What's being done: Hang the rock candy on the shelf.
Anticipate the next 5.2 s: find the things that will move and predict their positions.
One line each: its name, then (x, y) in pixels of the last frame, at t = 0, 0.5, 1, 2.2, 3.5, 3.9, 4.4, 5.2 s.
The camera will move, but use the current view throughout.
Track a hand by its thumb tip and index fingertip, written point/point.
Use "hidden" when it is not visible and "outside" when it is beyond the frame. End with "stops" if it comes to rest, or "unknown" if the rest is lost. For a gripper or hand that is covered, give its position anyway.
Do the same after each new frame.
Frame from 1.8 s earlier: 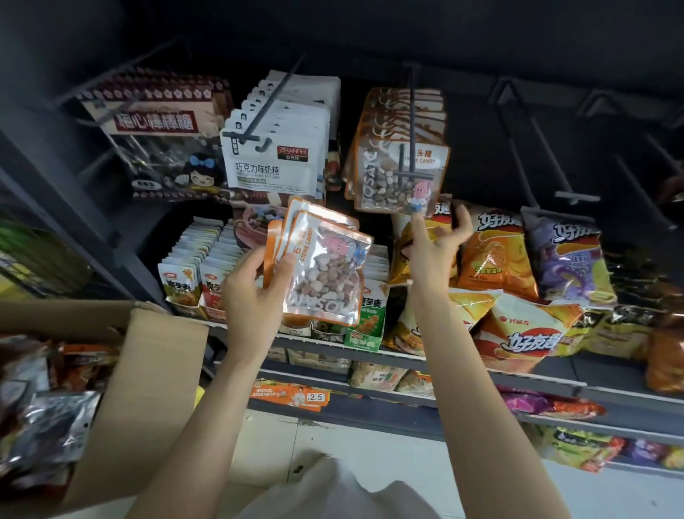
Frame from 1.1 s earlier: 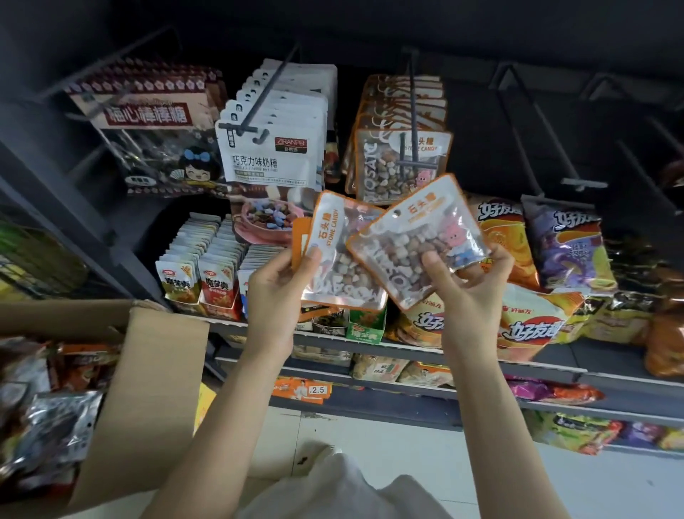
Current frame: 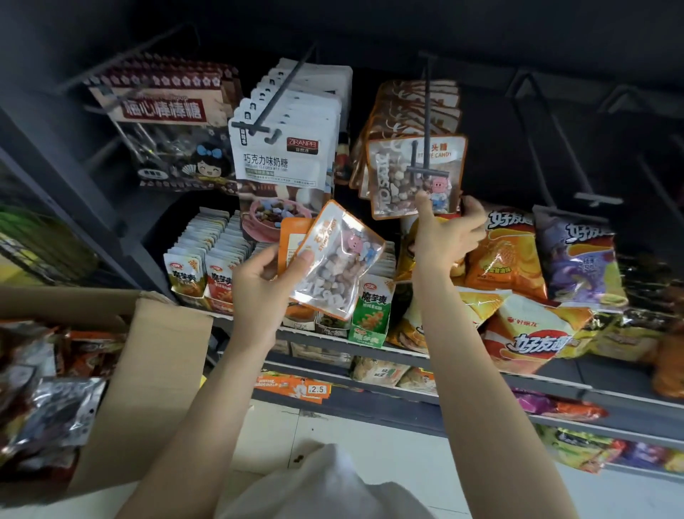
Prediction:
orange-edged rock candy packet: (337, 260) (375, 301) (411, 244) (412, 172) (415, 156) (415, 156) hidden hidden
orange-edged rock candy packet: (294, 242) (333, 264) (350, 240) (329, 249) (399, 231) (397, 213) (407, 170) (407, 184)
left hand: (310, 252)/(310, 242) (352, 271)/(346, 262) (377, 233)/(375, 246) (313, 221)/(313, 214) (371, 237)/(366, 186) (370, 216)/(369, 166) (381, 186)/(377, 125) (266, 330)/(278, 318)
right hand: (417, 194)/(463, 201) (390, 275)/(413, 252) (444, 229)/(458, 195) (413, 190)/(424, 168) (437, 236)/(454, 204) (426, 215)/(446, 183) (417, 190)/(447, 150) (343, 332)/(341, 316)

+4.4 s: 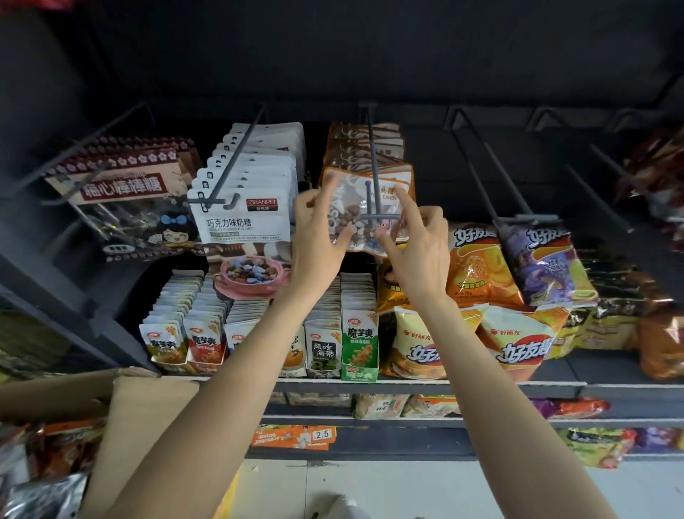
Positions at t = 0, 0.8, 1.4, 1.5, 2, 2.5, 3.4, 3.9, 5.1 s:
orange-edged rock candy packet: (367, 211) (369, 227) stops
orange-edged rock candy packet: (45, 499) (45, 499) (45, 499) (45, 499) (45, 499) outside outside outside (432, 337)
orange-edged rock candy packet: hidden hidden hidden hidden hidden hidden outside outside (351, 392)
left hand: (346, 228)/(331, 174) (249, 398)/(261, 381) outside outside outside outside outside outside (355, 352)/(344, 353)
right hand: (381, 226)/(400, 186) (329, 382)/(325, 367) outside (13, 515)/(7, 501) (19, 517)/(35, 460) outside/(39, 471) (7, 463)/(25, 440) (6, 426)/(33, 414) (442, 323)/(474, 326)

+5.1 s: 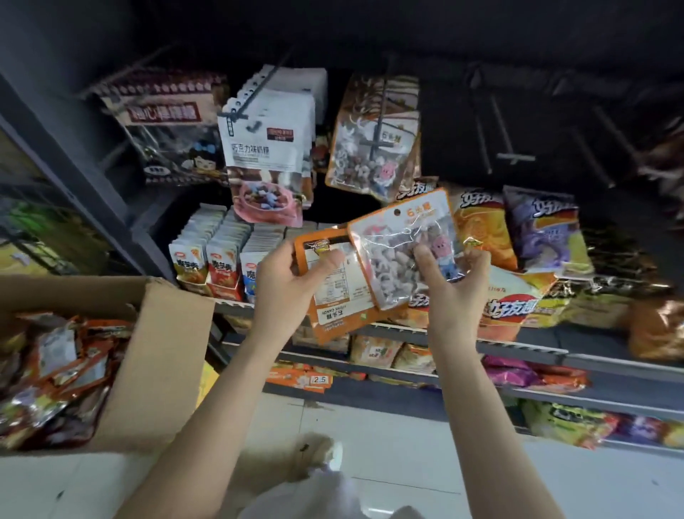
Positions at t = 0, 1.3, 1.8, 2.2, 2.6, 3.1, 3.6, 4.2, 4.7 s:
orange-edged rock candy packet: (406, 248) (374, 148) (373, 154) (368, 151) (368, 151) (368, 151) (368, 151) hidden hidden
orange-edged rock candy packet: (333, 282) (315, 233) (323, 243) (337, 256) (383, 216) (376, 223) (367, 195) (373, 172) (379, 163)
orange-edged rock candy packet: hidden (307, 188) (320, 190) (340, 202) (319, 253) (323, 257) (320, 234) (305, 202) (320, 215)
left hand: (341, 251)/(332, 252) (307, 199)/(297, 213) (312, 209)/(312, 199) (327, 217)/(325, 210) (310, 217)/(319, 219) (340, 226)/(333, 213) (334, 196)/(327, 189) (307, 188)/(299, 185) (318, 192)/(317, 185)
right hand: (419, 243)/(448, 252) (384, 154)/(396, 122) (398, 174)/(411, 145) (365, 244)/(372, 243) (421, 238)/(416, 218) (402, 234)/(398, 218) (397, 195)/(401, 167) (396, 172)/(404, 146) (391, 180)/(413, 162)

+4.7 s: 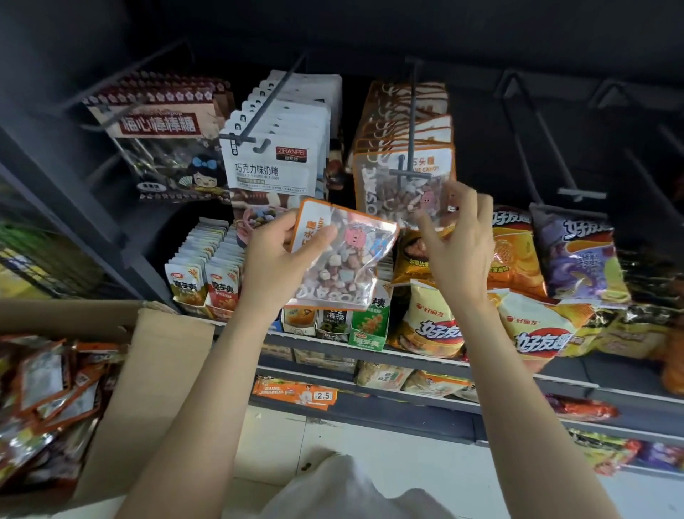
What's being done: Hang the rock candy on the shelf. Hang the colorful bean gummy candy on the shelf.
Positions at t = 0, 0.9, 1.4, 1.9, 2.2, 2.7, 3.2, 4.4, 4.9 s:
orange-edged rock candy packet: (404, 187) (402, 168) hidden hidden hidden hidden hidden hidden hidden
orange-edged rock candy packet: (340, 257) (386, 228) (383, 214) (391, 186) (402, 190) (395, 193) stops
colorful gummy candy packet: hidden hidden hidden hidden hidden hidden hidden (64, 407) (56, 393)
left hand: (335, 226)/(336, 219) (368, 230)/(365, 186) (366, 212)/(371, 172) (367, 179)/(376, 139) (376, 198)/(377, 148) (332, 266)/(324, 236) outside (63, 391)/(56, 352) (52, 387)/(62, 355)
right hand: (419, 207)/(444, 187) (410, 235)/(428, 197) (398, 231)/(424, 194) (392, 218)/(416, 179) (405, 223)/(425, 183) (380, 276)/(376, 261) (133, 427)/(119, 417) (88, 404)/(74, 381) (82, 387)/(53, 375)

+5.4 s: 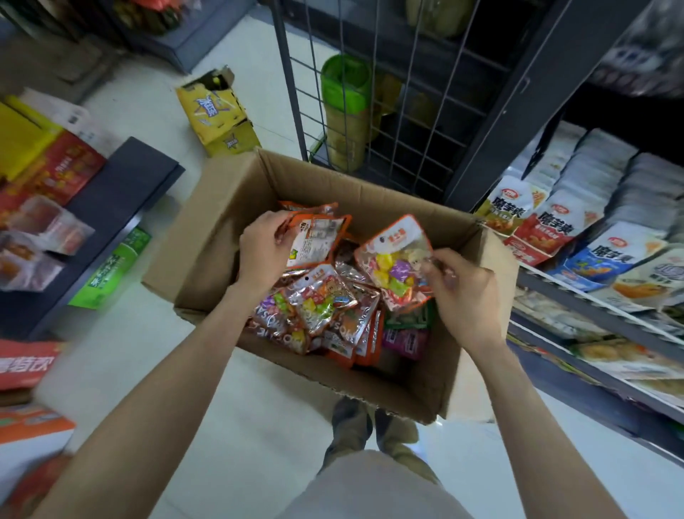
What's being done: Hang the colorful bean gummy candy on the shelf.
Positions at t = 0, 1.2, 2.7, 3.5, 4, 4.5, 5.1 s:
colorful gummy candy packet: (398, 263) outside outside outside stops
colorful gummy candy packet: (315, 241) (601, 407) outside outside outside outside outside
left hand: (293, 225)/(291, 222) (656, 353)/(619, 310) outside outside outside outside outside
right hand: (427, 260)/(425, 258) outside unknown

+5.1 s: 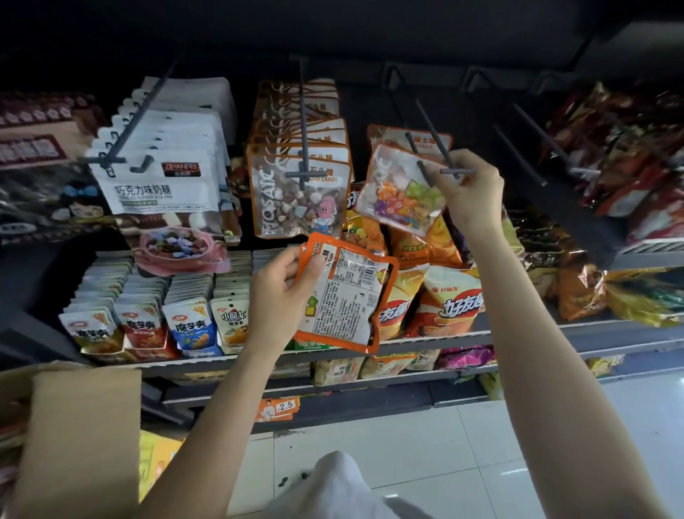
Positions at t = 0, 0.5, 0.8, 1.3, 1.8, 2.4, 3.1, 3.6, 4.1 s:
colorful gummy candy packet: (404, 190) (438, 179) (438, 179) (438, 179) (438, 179) (438, 179) hidden hidden hidden
colorful gummy candy packet: (344, 293) (396, 287) (479, 258) (445, 273) (438, 236) (430, 219) (424, 162) stops
colorful gummy candy packet: hidden (355, 247) (389, 294) (407, 319) (387, 269) (381, 254) (386, 263) (440, 265) (446, 230)
left hand: (321, 256)/(326, 257) (376, 254)/(365, 247) (359, 252)/(368, 255) (404, 269)/(396, 261) (397, 216)/(389, 213) (388, 205)/(377, 204) (357, 231)/(354, 224) (422, 274)/(379, 235) (413, 199)/(397, 182)
right hand: (425, 166)/(432, 163) (402, 283)/(421, 259) (481, 262)/(487, 253) (448, 291)/(424, 278) (445, 233)/(458, 184) (440, 212)/(455, 171) (428, 222)/(425, 200) (455, 249)/(459, 248) (467, 205)/(489, 183)

